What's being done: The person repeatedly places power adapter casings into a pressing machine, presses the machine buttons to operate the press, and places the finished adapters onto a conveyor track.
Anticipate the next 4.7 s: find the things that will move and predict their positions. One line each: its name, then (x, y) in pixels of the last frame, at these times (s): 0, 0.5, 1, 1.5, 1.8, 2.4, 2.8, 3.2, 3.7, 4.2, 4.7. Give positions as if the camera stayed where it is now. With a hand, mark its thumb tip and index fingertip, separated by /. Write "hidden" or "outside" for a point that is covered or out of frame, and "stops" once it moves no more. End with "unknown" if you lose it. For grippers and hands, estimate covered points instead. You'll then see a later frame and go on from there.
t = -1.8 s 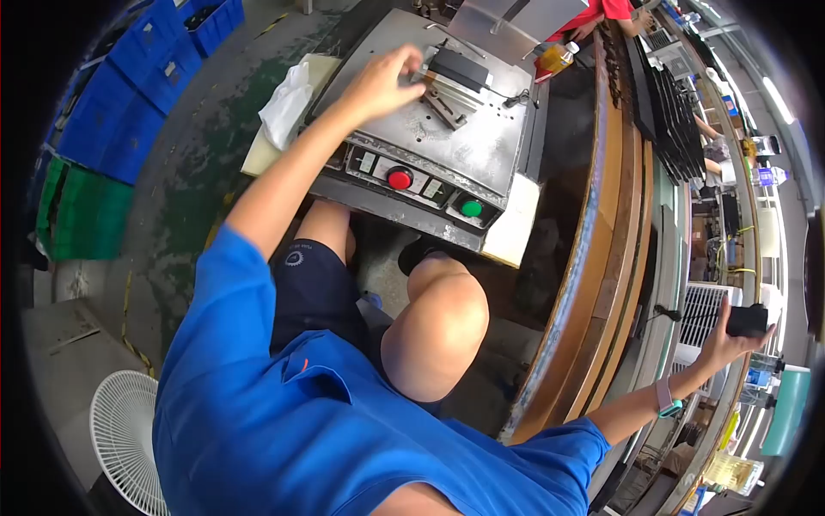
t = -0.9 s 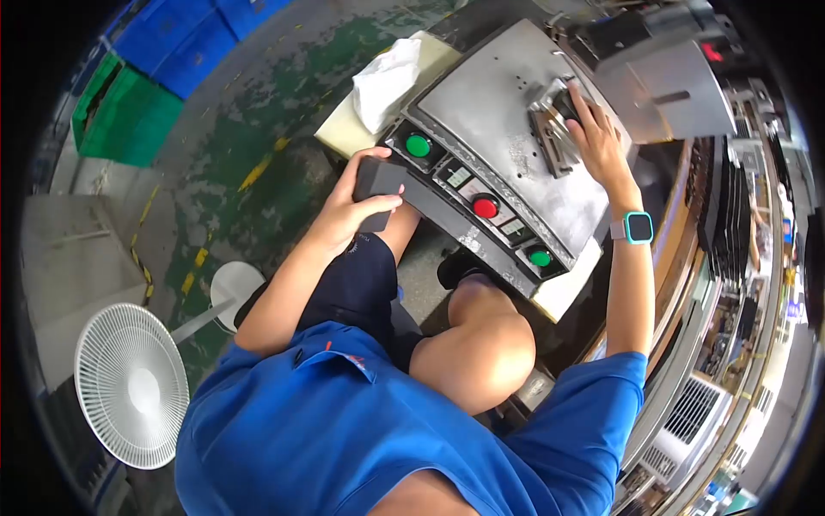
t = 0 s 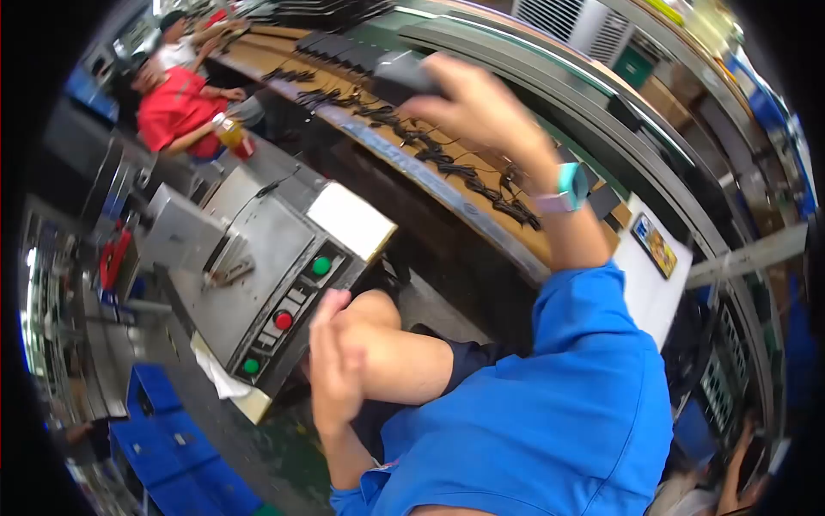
black power adapter with cord: (405, 79) (620, 104) (618, 110) (618, 110) (618, 110) (618, 110) hidden hidden hidden hidden hidden
black power adapter with cord: (217, 254) (217, 254) (217, 254) (217, 254) (217, 254) (217, 254) (217, 254) (197, 264) (271, 409) (264, 383) (241, 364)
black power adapter with cord: (602, 201) (602, 201) (602, 201) (602, 201) (602, 201) (589, 223) (460, 77) (273, 184) (204, 246) (203, 262) (210, 249)
left hand: (366, 345)/(329, 291) (390, 331)/(372, 306) (391, 329)/(374, 304) (391, 329)/(375, 305) (384, 333)/(368, 308) (377, 346)/(357, 321) (212, 275)/(193, 276) (197, 279)/(169, 259) (256, 414)/(248, 395) (265, 376)/(241, 371) (255, 360)/(223, 352)
right hand: (411, 110)/(422, 81) (600, 103)/(614, 93) (620, 163)/(645, 167) (668, 143)/(673, 144) (632, 178)/(656, 171) (595, 211)/(622, 173) (557, 93)/(524, 34) (319, 185)/(295, 154) (218, 246)/(191, 236) (216, 262)/(189, 264) (314, 291)/(261, 259)

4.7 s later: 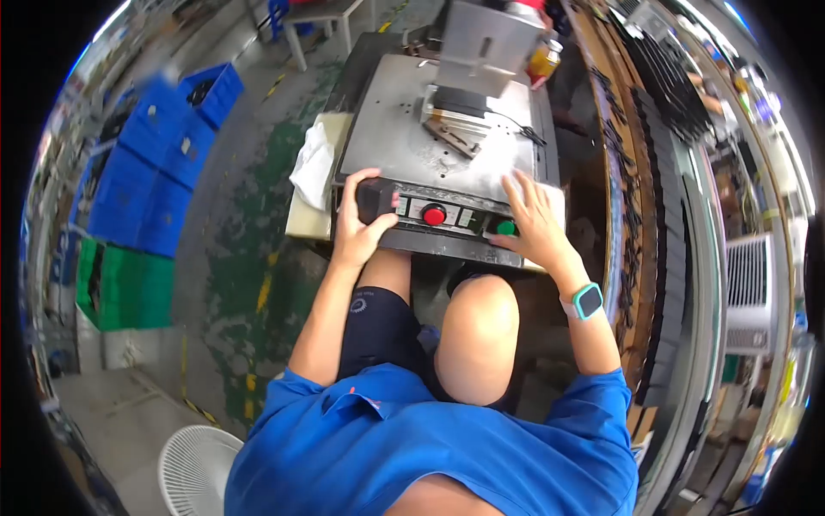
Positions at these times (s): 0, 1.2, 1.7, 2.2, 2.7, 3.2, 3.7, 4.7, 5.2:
black power adapter with cord: (375, 200) (709, 406) hidden hidden hidden hidden hidden hidden hidden
black power adapter with cord: (459, 102) (459, 102) (459, 102) (450, 97) (347, 255) (378, 205) (732, 306) (700, 421) hidden
black power adapter with cord: (652, 395) (652, 395) (728, 423) (627, 184) (448, 101) (458, 104) stops
black power adapter with cord: (659, 374) (659, 374) (659, 374) (659, 374) (659, 374) (659, 374) (656, 377) (652, 381) (749, 380)
left hand: (393, 216)/(378, 173) (538, 346)/(552, 317) (455, 185)/(456, 170) (439, 100)/(424, 53) (342, 240)/(341, 219) (395, 222)/(388, 180) (528, 352)/(539, 316) (512, 322)/(520, 297) (445, 102)/(436, 64)
right hand: (495, 242)/(504, 176) (710, 396)/(720, 407) (722, 409)/(756, 418) (611, 190)/(623, 173) (443, 121)/(434, 85) (480, 237)/(492, 167) (711, 309)/(726, 304) (642, 369)/(660, 373) (747, 360)/(775, 370)

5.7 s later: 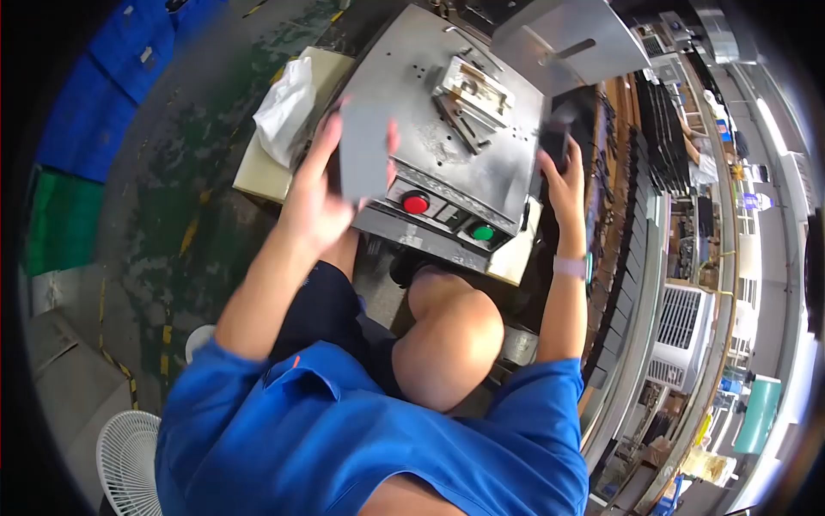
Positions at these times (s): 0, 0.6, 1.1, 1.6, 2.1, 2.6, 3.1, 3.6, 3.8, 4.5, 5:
black power adapter with cord: (363, 152) (322, 193) (512, 200) (623, 428) hidden hidden hidden hidden hidden hidden hidden
black power adapter with cord: (556, 144) (484, 89) (484, 89) (484, 89) (484, 89) (484, 89) (481, 90) (301, 243) (325, 177) (677, 320) (629, 398)
black power adapter with cord: (594, 377) (594, 377) (594, 377) (594, 377) (594, 377) (671, 435) (596, 214) (477, 80) (481, 90) stops
left hand: (325, 119)/(357, 101) (329, 205)/(329, 158) (536, 205)/(523, 144) (494, 361)/(507, 339) (509, 369)/(524, 352) (473, 172)/(469, 148) (467, 88)/(474, 46) (308, 241)/(295, 204) (346, 198)/(328, 148) (527, 395)/(536, 324) (503, 393)/(522, 357)
right hand: (539, 154)/(556, 135) (488, 237)/(498, 152) (527, 229)/(503, 192) (620, 432)/(626, 438) (611, 400)/(621, 407) (662, 415)/(690, 433) (581, 222)/(603, 204) (475, 97)/(476, 64) (494, 214)/(505, 142) (658, 337)/(683, 328) (633, 406)/(640, 409)

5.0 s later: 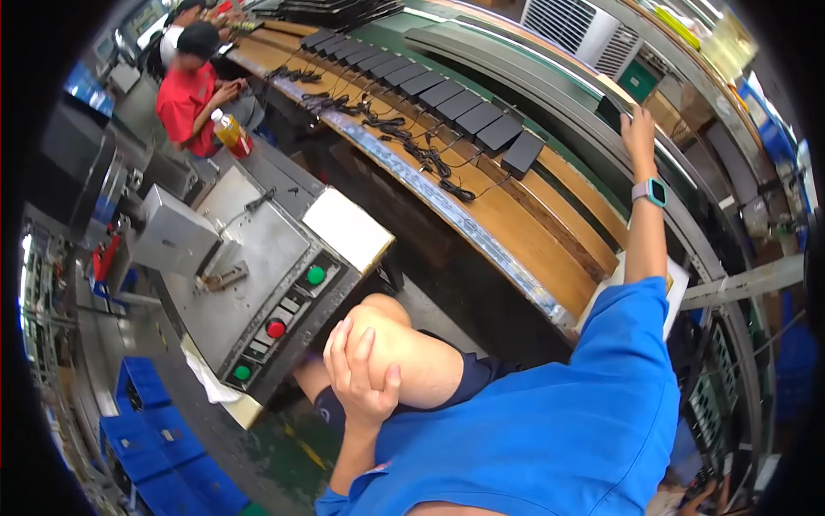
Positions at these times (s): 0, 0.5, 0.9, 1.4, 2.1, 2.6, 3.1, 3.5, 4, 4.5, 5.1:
black power adapter with cord: (209, 255) (209, 255) (203, 251) (195, 315) (296, 422) (295, 406) (251, 378) (260, 236) (617, 113) (630, 133) (629, 124)
black power adapter with cord: (522, 154) (548, 123) (419, 101) (289, 199) (303, 184) (200, 260) (204, 253) stops
left hand: (398, 363)/(369, 329) (292, 352)/(284, 339) (202, 270)/(175, 265) (176, 346)/(167, 321) (275, 432)/(262, 410) (277, 412)/(260, 393) (253, 382)/(227, 372) (233, 309)/(223, 278) (376, 351)/(359, 328) stops
right hand: (622, 113)/(631, 103) (529, 145)/(549, 92) (394, 141)/(404, 55) (286, 216)/(270, 195) (292, 201)/(294, 199) (208, 270)/(185, 266) (326, 274)/(267, 261) (258, 255)/(266, 255) (612, 120)/(624, 114) (627, 139)/(643, 134) (627, 126)/(638, 119)

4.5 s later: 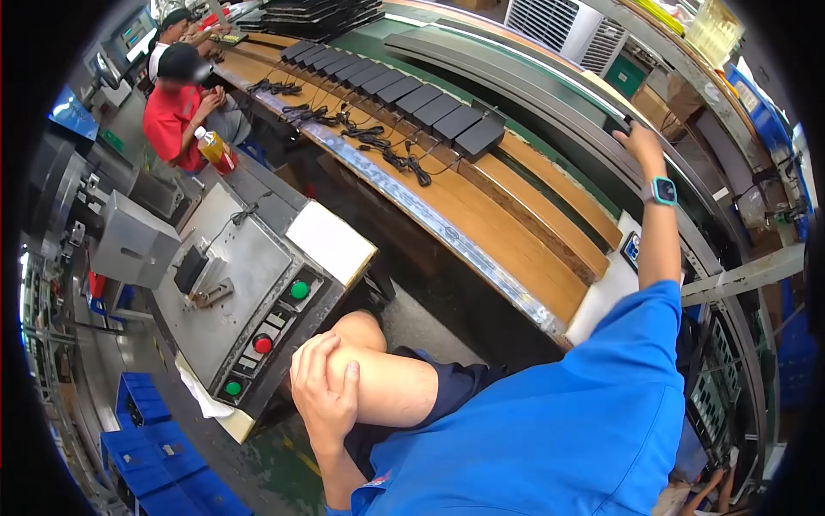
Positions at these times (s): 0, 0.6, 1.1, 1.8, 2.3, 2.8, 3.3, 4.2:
black power adapter with cord: (190, 270) (190, 270) (190, 270) (190, 270) (176, 283) (252, 430) (201, 399) (644, 151)
black power adapter with cord: (480, 137) (480, 137) (480, 137) (499, 90) (256, 164) (187, 278) (195, 273) (195, 273)
left hand: (351, 364)/(336, 341) (354, 366)/(341, 343) (362, 357)/(348, 334) (238, 356)/(231, 349) (174, 300)/(148, 277) (241, 429)/(230, 416) (216, 393)/(178, 383) (360, 375)/(339, 350)
right hand: (614, 134)/(630, 129) (614, 121)/(625, 114) (625, 136)/(631, 118) (490, 118)/(491, 63) (252, 192)/(246, 161) (198, 285)/(174, 284) (249, 378)/(204, 336) (645, 160)/(660, 147)

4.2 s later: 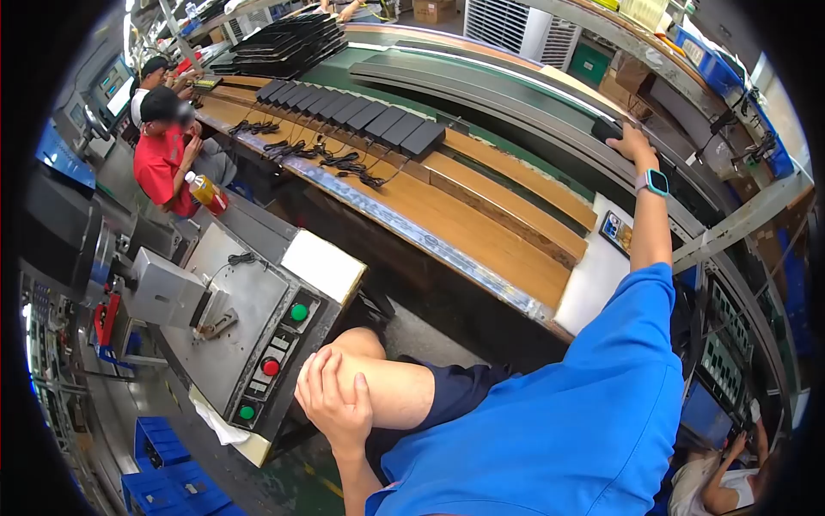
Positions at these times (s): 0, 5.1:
left hand: (359, 377)/(337, 356) outside
right hand: (608, 140)/(621, 124) outside

